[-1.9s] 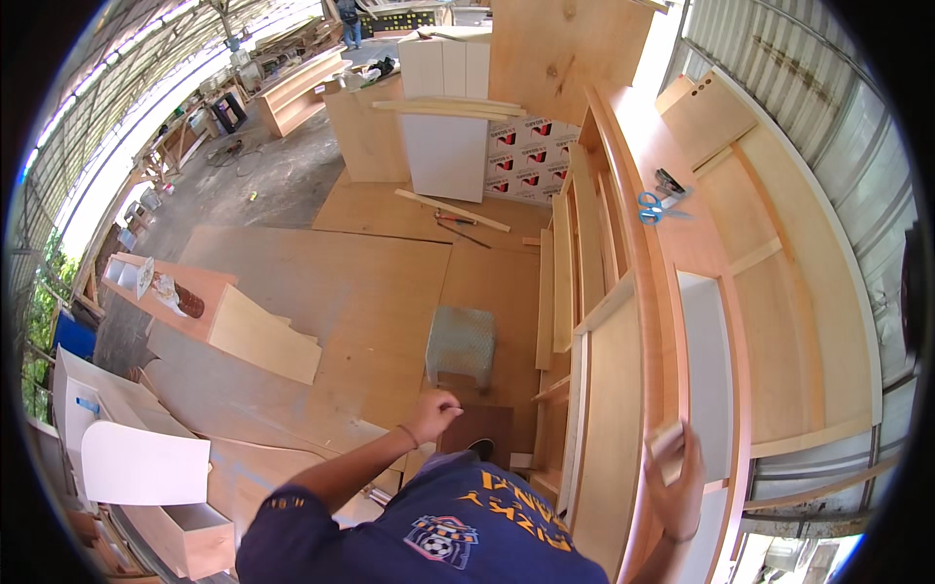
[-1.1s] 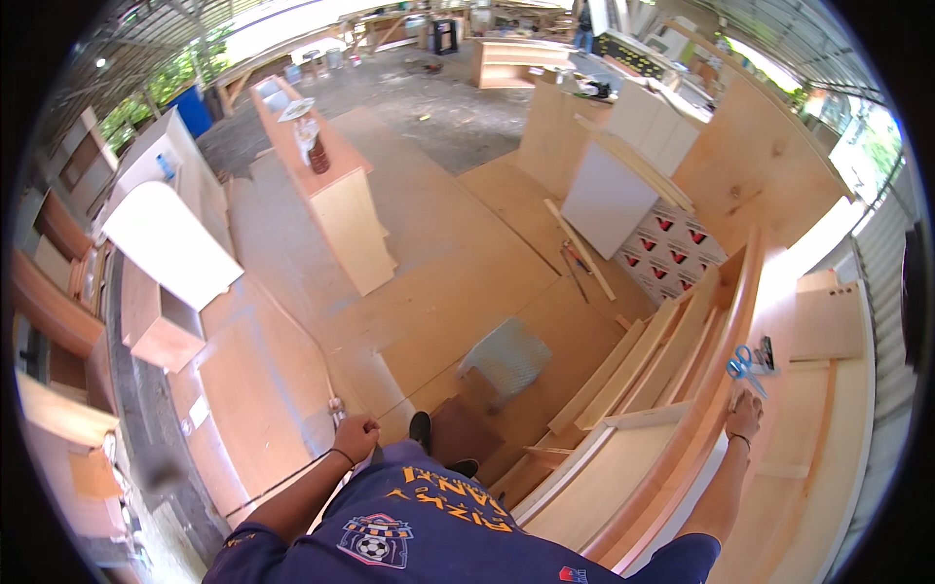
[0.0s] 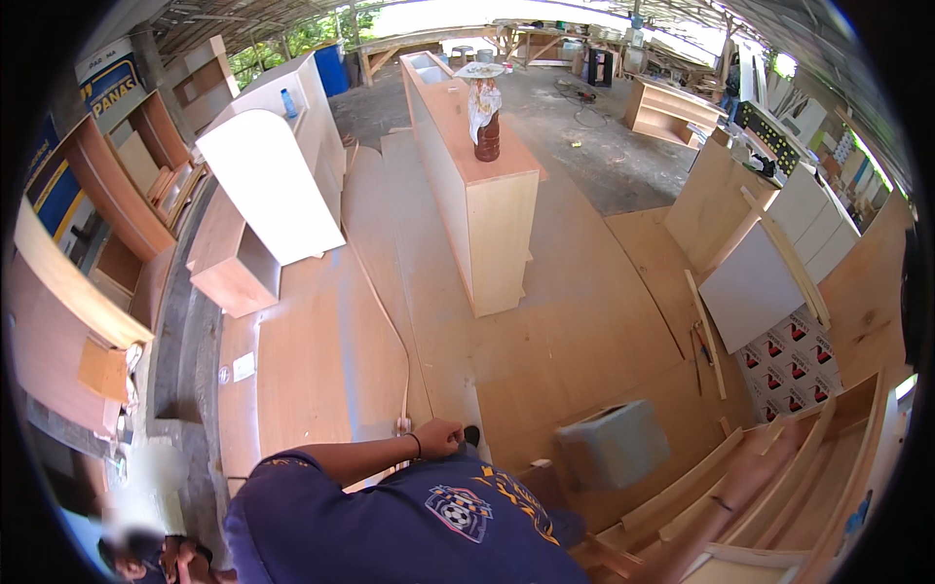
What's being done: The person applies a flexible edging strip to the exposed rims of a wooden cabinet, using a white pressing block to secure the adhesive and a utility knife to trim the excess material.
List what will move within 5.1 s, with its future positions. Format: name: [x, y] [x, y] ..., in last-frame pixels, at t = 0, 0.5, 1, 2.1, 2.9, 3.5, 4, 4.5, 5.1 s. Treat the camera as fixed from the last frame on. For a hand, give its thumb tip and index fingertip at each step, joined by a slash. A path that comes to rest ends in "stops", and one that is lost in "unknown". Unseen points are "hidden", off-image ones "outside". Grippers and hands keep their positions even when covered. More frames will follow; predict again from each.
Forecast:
small white edge trimmer block: hidden [459, 87] [459, 87] [459, 87] [398, 121] [340, 160] [344, 224] [362, 318] [463, 453]
flat metal knife blade: hidden hidden hidden [491, 129] [417, 147] [349, 170] [361, 233] [409, 339] [554, 384]
left hand: [456, 444]/[458, 441] [398, 381]/[395, 381] [385, 353]/[382, 363] [327, 228]/[329, 232] [354, 204]/[355, 213] [334, 198]/[348, 195] [361, 253]/[350, 241] [407, 341]/[409, 338] [554, 391]/[545, 392]
right hand: [765, 428]/[782, 414] [529, 336]/[533, 330] [475, 227]/[473, 224] [490, 130]/[496, 130] [474, 95]/[479, 96] [351, 166]/[349, 169] [361, 225]/[359, 231] [384, 310]/[379, 326] [454, 454]/[458, 470]

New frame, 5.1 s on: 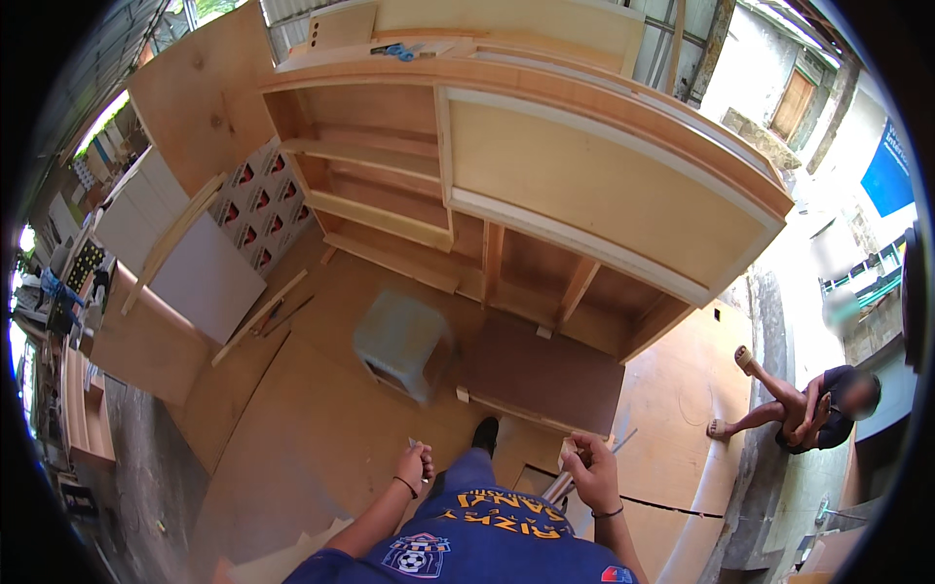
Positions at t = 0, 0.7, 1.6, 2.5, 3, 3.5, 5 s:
small white edge trimmer block: [570, 450] [657, 280] [707, 128] [492, 60] [461, 66] stops
flat metal knife blade: [415, 444] [426, 204] [459, 242] [418, 107] stops
left hand: [420, 439]/[428, 446] [433, 197]/[442, 206] [463, 237]/[466, 257] [426, 99]/[419, 108] stops
right hand: [567, 455]/[574, 439] [675, 289]/[670, 276] [717, 121]/[702, 128] [490, 62]/[486, 67] [461, 72]/[456, 72] [461, 72]/[456, 74] [465, 74]/[462, 77]

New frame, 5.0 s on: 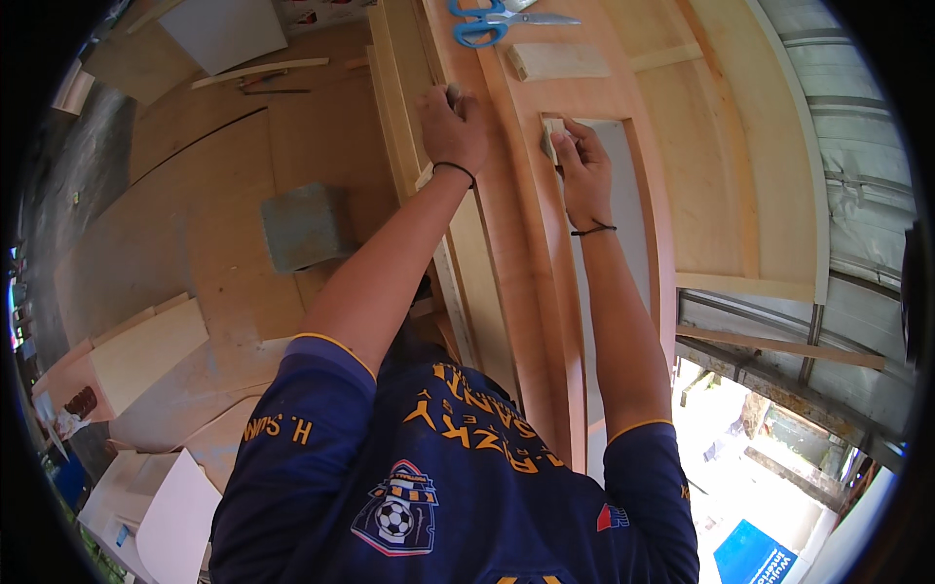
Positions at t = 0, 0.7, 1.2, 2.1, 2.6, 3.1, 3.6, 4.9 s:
small white edge trimmer block: [554, 139] [557, 160] [562, 200] [578, 329] [570, 322] [573, 380] [575, 415] [579, 394]
flat metal knife blade: [453, 95] [449, 91] [444, 89] [433, 82] [431, 71] [421, 59] [415, 50] [609, 289]
long curled edging offcut: hidden hidden hidden [502, 288] [523, 295] [519, 376] [522, 407] [505, 452]
left hand: [471, 94]/[454, 99] [470, 94]/[450, 91] [464, 92]/[446, 94] [460, 81]/[439, 84] [452, 76]/[433, 81] [440, 65]/[423, 69] [434, 58]/[413, 61] [603, 294]/[595, 282]
right hand: [554, 133]/[555, 123] [560, 153]/[558, 142] [566, 193]/[563, 180] [583, 334]/[579, 316] [574, 316]/[567, 314] [577, 373]/[572, 371] [578, 414]/[577, 407] [584, 390]/[583, 385]

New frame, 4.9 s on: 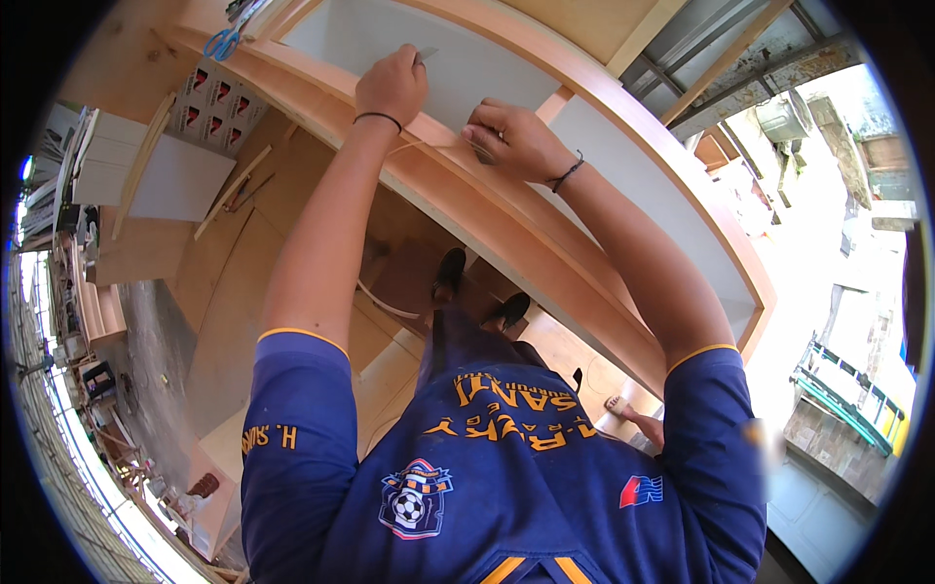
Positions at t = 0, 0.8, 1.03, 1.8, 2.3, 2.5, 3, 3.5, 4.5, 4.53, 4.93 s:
small white edge trimmer block: [479, 143] [566, 213] [604, 252] [687, 314] [696, 324] [639, 289] [631, 283] [654, 308] [703, 368] [703, 366] [717, 307]
flat metal knife blade: [424, 55] [408, 50] [401, 49] [703, 195] [758, 396] [709, 430] [698, 417] [702, 416] [701, 413] [702, 413] [688, 419]
long curled edging offcut: [365, 219] [445, 275] [494, 315] [537, 309] [537, 309] [543, 282] [576, 276] [605, 271] [668, 334] [663, 330] hidden
left hand: [418, 61]/[411, 63] [405, 55]/[400, 54] [400, 54]/[395, 51] [727, 213]/[730, 206] [710, 314]/[715, 290] [649, 281]/[635, 273] [644, 288]/[613, 270] [664, 312]/[637, 293] [707, 368]/[685, 352] [706, 366]/[685, 351] [715, 308]/[688, 308]
right hand: [469, 131]/[477, 133] [562, 205]/[563, 202] [600, 243]/[602, 241] [718, 308]/[722, 270] [739, 398]/[739, 392] [704, 421]/[701, 418] [691, 410]/[689, 407] [693, 409]/[692, 404] [691, 407]/[690, 401] [692, 406]/[690, 400] [715, 436]/[714, 431]

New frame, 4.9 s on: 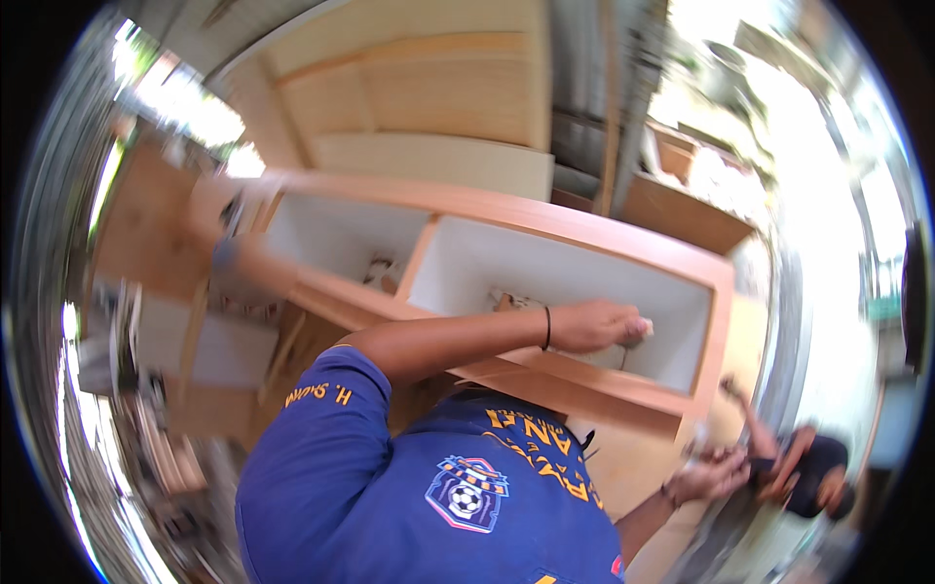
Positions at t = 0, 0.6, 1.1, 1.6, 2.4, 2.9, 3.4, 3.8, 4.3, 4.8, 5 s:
small white edge trimmer block: [638, 330] [382, 307] [266, 281] [287, 240] [285, 251] [280, 250] [272, 249] [273, 245] [271, 243] [283, 246] [300, 237]
flat metal knife blade: [701, 442] [465, 313] [277, 291] [257, 300] [258, 273] [258, 272] [258, 272] [257, 271] [260, 270] hidden hidden
left hand: [643, 330]/[629, 342] [404, 316]/[446, 297] [261, 298]/[283, 282] [256, 293]/[258, 293] [256, 265]/[260, 274] [258, 266]/[260, 272] [257, 265]/[260, 273] [257, 263]/[260, 271] [260, 263]/[262, 271] [257, 264]/[261, 271] [262, 264]/[270, 272]
right hand: [739, 446]/[737, 441] [475, 322]/[468, 296] [301, 294]/[298, 263] [305, 243]/[309, 226] [298, 242]/[299, 241] [289, 240]/[296, 241] [279, 238]/[287, 239] [276, 233]/[289, 239] [276, 234]/[295, 243] [285, 243]/[305, 247] [311, 238]/[328, 238]

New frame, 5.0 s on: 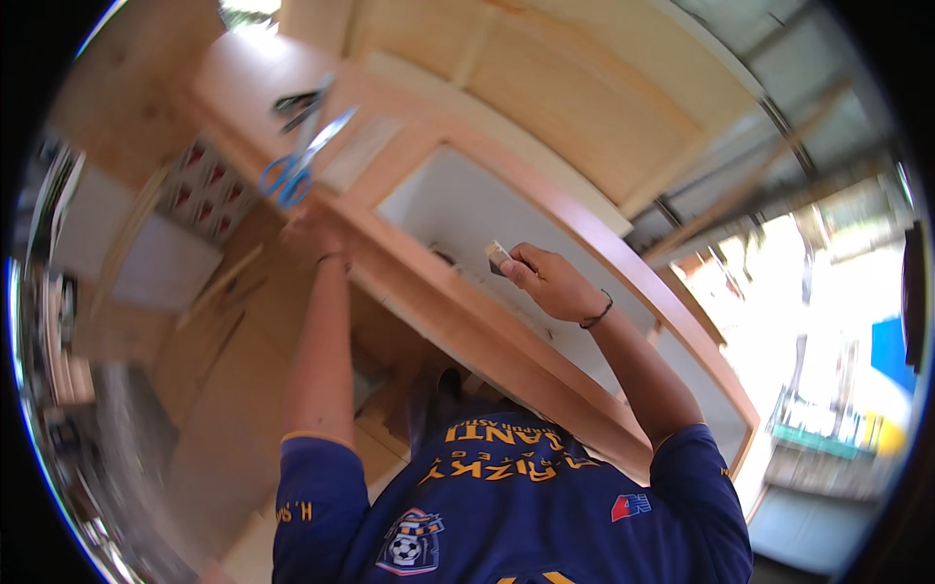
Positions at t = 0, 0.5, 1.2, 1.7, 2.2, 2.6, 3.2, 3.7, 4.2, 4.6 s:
small white edge trimmer block: [498, 257] [723, 415] [732, 441] [730, 436] [735, 445] [733, 440] [733, 437] [725, 426] [706, 405] [710, 399]
left hand: [306, 211]/[308, 224] [273, 208]/[281, 221] [420, 163]/[407, 157] [457, 239]/[447, 218] [462, 254]/[452, 238] [467, 262]/[455, 247] [481, 262]/[465, 249] [483, 261]/[468, 247] [498, 261]/[478, 246] [477, 255]/[465, 235]
right hand: [509, 265]/[508, 263] [737, 423]/[730, 399] [744, 442]/[735, 438] [740, 437]/[735, 443] [744, 441]/[741, 447] [745, 440]/[741, 443] [742, 435]/[737, 440] [735, 424]/[731, 431] [716, 402]/[712, 412] [722, 399]/[712, 402]

